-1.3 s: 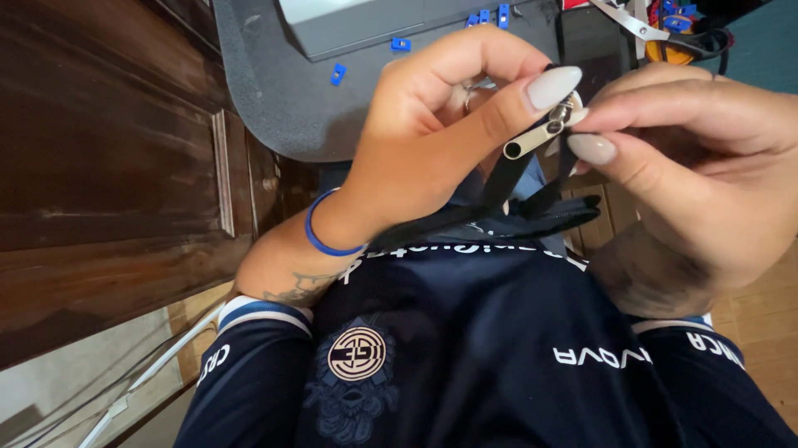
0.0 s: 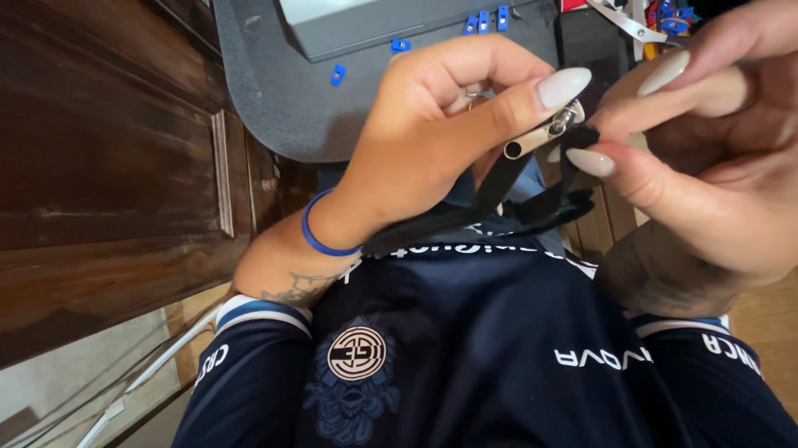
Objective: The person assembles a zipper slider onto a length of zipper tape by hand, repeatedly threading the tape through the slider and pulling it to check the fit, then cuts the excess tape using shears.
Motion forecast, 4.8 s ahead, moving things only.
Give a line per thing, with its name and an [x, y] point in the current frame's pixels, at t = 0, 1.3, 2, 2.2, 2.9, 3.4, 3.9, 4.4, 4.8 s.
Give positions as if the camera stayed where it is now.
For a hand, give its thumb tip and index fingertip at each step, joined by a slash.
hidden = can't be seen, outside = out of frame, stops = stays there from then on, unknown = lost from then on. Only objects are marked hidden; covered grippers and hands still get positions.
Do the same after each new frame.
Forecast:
black zipper tape: [496, 189] [509, 187] [505, 190] [506, 189] [510, 193] [507, 196] [521, 194] [530, 128] [497, 119]
silver zipper slider: [552, 127] [562, 124] [565, 128] [567, 126] [573, 136] [568, 145] [517, 152] [511, 188] [492, 168]
black-handled shears: [648, 35] [648, 35] [648, 35] [648, 35] [648, 35] [648, 35] [648, 35] [648, 35] [669, 40]
left hand: [561, 86]/[559, 113] [560, 88]/[548, 101] [575, 81]/[565, 107] [576, 81]/[562, 101] [585, 93]/[569, 108] [577, 99]/[562, 119] [529, 115]/[531, 124] [533, 157]/[511, 172] [495, 147]/[478, 163]
right hand: [588, 153]/[687, 67] [607, 101]/[721, 117] [564, 147]/[631, 128] [569, 142]/[654, 118] [567, 151]/[662, 68] [563, 160]/[661, 71] [593, 107]/[686, 76] [573, 99]/[593, 78] [655, 105]/[698, 47]

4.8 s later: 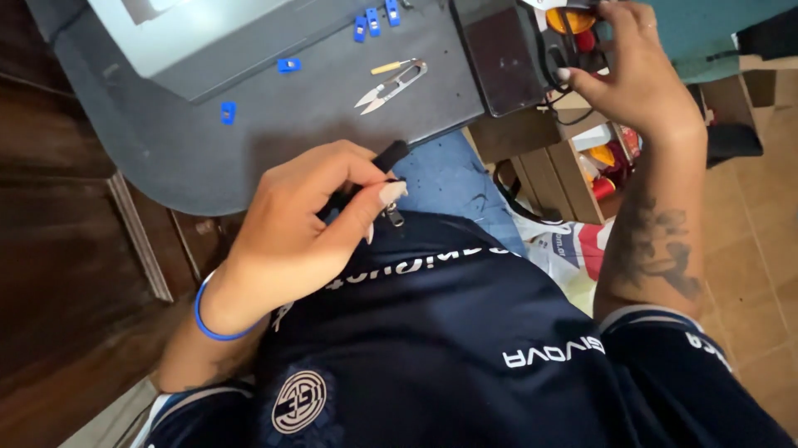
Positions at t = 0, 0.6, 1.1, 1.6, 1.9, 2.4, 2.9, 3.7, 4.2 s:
black zipper tape: [387, 159] [399, 169] [346, 212] [376, 224] [389, 239] [463, 224] [478, 219] [478, 221] [406, 244]
silver zipper slider: [394, 213] [404, 218] [394, 238] [415, 272] [426, 291] [439, 285] [450, 275] [450, 279] [444, 285]
black-handled shears: [564, 12] [570, 21] [677, 29] [484, 232] [490, 245] [501, 216] [511, 211] [499, 216] [520, 227]
left hand: [391, 190]/[378, 210] [404, 194]/[391, 204] [402, 205]/[377, 226] [428, 228]/[406, 243] [446, 250]/[424, 260] [448, 239]/[428, 257] [458, 234]/[434, 255] [464, 230]/[433, 247] [455, 232]/[423, 256]
right hand: [571, 74]/[600, 6] [583, 63]/outside [640, 41]/[675, 25] [507, 334]/[480, 236] [503, 343]/[476, 230] [506, 337]/[491, 232] [504, 328]/[490, 218] [475, 282]/[490, 248] [520, 299]/[497, 197]

